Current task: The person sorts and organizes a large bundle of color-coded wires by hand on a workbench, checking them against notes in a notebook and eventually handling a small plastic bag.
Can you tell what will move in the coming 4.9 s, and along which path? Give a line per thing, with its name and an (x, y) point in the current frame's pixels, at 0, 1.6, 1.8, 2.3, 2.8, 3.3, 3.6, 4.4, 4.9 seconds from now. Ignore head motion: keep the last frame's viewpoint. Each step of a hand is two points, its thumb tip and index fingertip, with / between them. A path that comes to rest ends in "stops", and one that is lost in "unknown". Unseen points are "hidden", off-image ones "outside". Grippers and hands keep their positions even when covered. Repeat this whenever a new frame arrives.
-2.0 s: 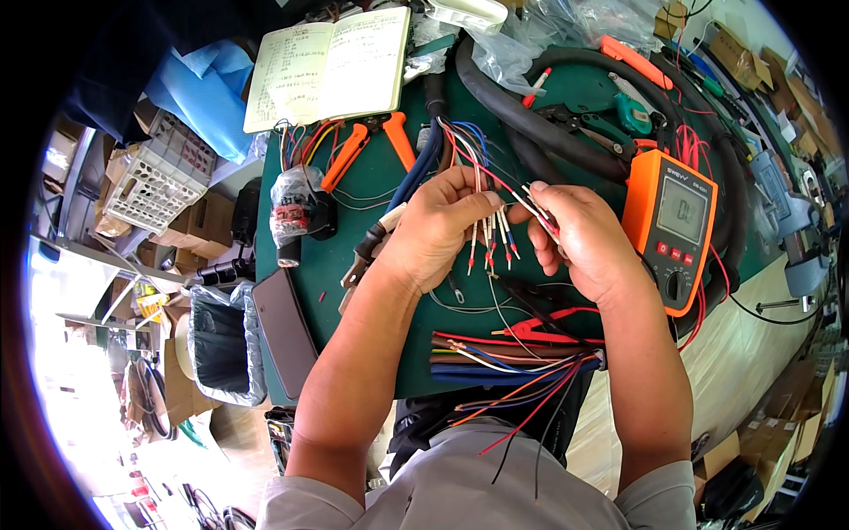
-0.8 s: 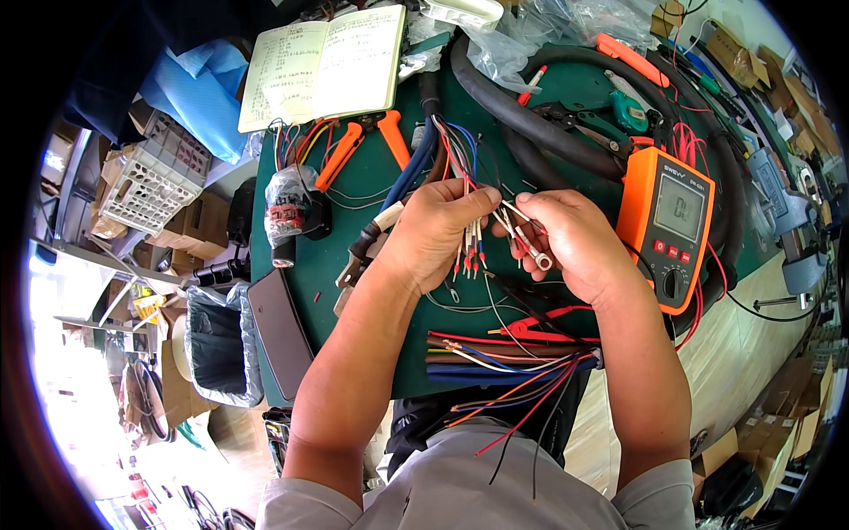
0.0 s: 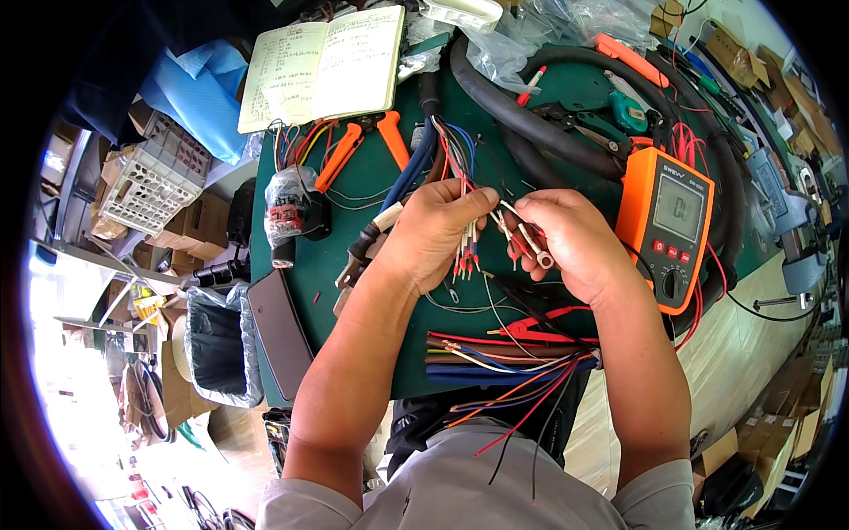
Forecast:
left hand: (495, 190)/(489, 203) (497, 188)/(488, 200) (497, 188)/(488, 200) (472, 182)/(496, 208) (489, 193)/(499, 215) (490, 195)/(500, 210) (485, 197)/(498, 203) (490, 181)/(495, 198) (486, 177)/(488, 197)
right hand: (523, 204)/(510, 231) (515, 207)/(520, 234) (514, 209)/(519, 235) (516, 204)/(520, 226) (525, 197)/(526, 220) (534, 188)/(526, 211) unknown

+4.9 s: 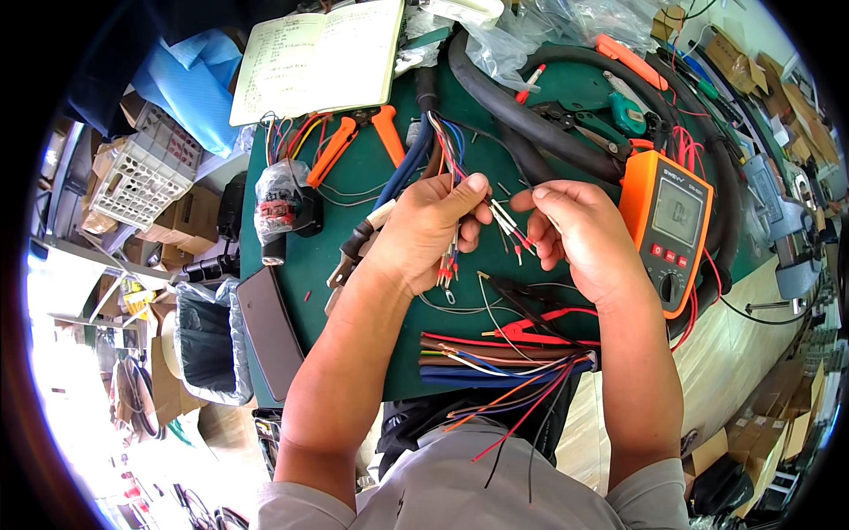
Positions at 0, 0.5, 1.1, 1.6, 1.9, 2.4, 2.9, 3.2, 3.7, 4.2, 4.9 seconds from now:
left hand: (484, 175)/(485, 195) (485, 179)/(485, 195) (496, 191)/(495, 190) (496, 194)/(494, 189) (499, 197)/(496, 188) (494, 186)/(495, 187) (481, 171)/(482, 196) (491, 186)/(485, 199) (495, 192)/(493, 200) (484, 185)/(496, 190) (477, 193)/(481, 167)
right hand: (541, 191)/(518, 206) (514, 211)/(512, 221) (517, 210)/(515, 230) (519, 211)/(514, 231) (515, 212)/(514, 230) (526, 201)/(520, 218) (526, 201)/(523, 218) (525, 198)/(523, 214) (504, 215)/(506, 224) (510, 205)/(504, 224) (496, 209)/(495, 231)

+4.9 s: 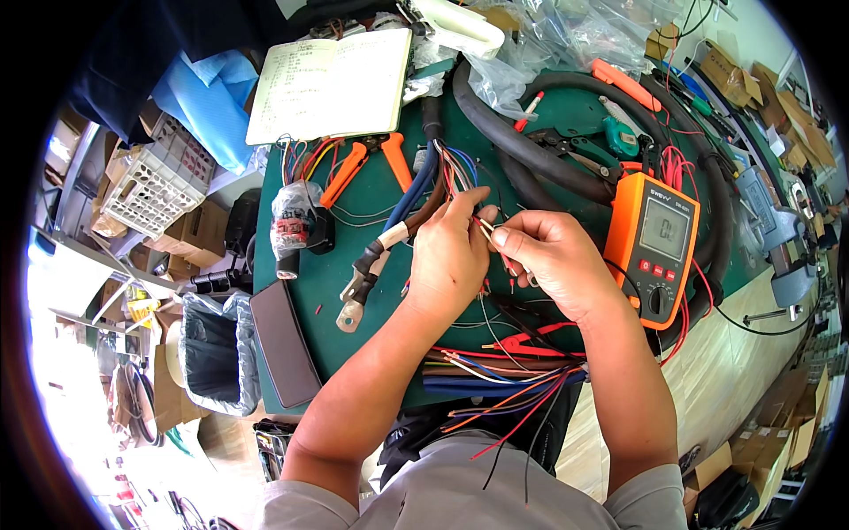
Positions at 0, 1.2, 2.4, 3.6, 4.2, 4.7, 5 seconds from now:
left hand: (478, 217)/(481, 193) (434, 184)/(426, 177) (390, 170)/(390, 159) (469, 204)/(448, 208) (449, 214)/(459, 206) (410, 197)/(403, 191) (380, 199)/(370, 198)
right hand: (495, 231)/(494, 251) (506, 222)/(507, 250) (517, 217)/(517, 252) (502, 226)/(507, 258) (515, 215)/(514, 250) (520, 211)/(520, 248) (526, 208)/(523, 243)

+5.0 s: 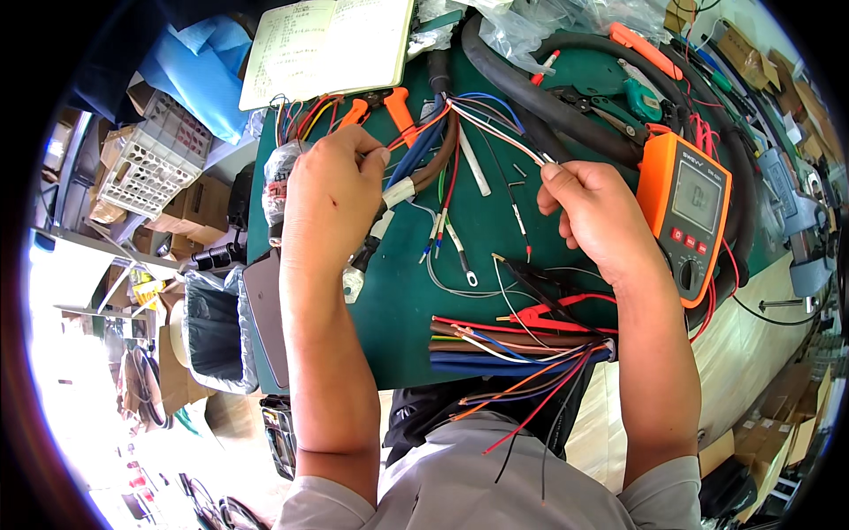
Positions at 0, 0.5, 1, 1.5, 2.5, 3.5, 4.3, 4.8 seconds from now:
multicolored wire bundle of black cable: (458, 152) (454, 150) (462, 139) (464, 139) (471, 142) stops
left hand: (381, 154)/(371, 154) (383, 174)/(372, 172) (450, 171)/(449, 142) (513, 202)/(528, 183) (514, 162)/(525, 183) (511, 159)/(521, 171) (514, 161)/(521, 172) (518, 163)/(522, 173)

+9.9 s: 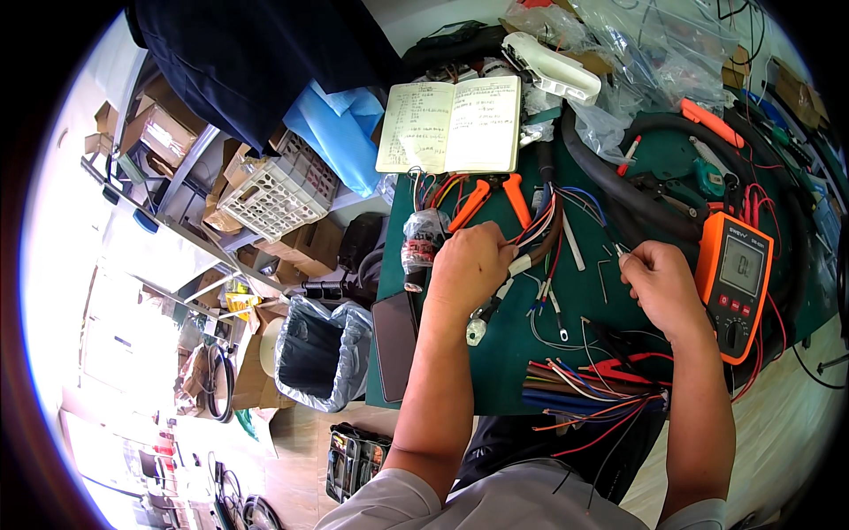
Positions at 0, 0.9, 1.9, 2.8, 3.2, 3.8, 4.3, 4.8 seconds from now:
multicolored wire bundle of black cable: (554, 228) (554, 228) (555, 232) (554, 229) (556, 228) (563, 206) (562, 223) (566, 224)
left hand: (510, 249)/(497, 250) (519, 238)/(500, 243) (524, 503)/(589, 462) (557, 508)/(579, 487) (543, 503)/(565, 487) (579, 239)/(584, 231) (599, 247)/(608, 255) (595, 247)/(604, 255)
right hand: (626, 258)/(628, 273) (625, 258)/(626, 274) (625, 259)/(629, 279) (624, 260)/(629, 278) (623, 260)/(628, 279) (623, 260)/(628, 276) (611, 264)/(612, 283) (634, 250)/(621, 264)

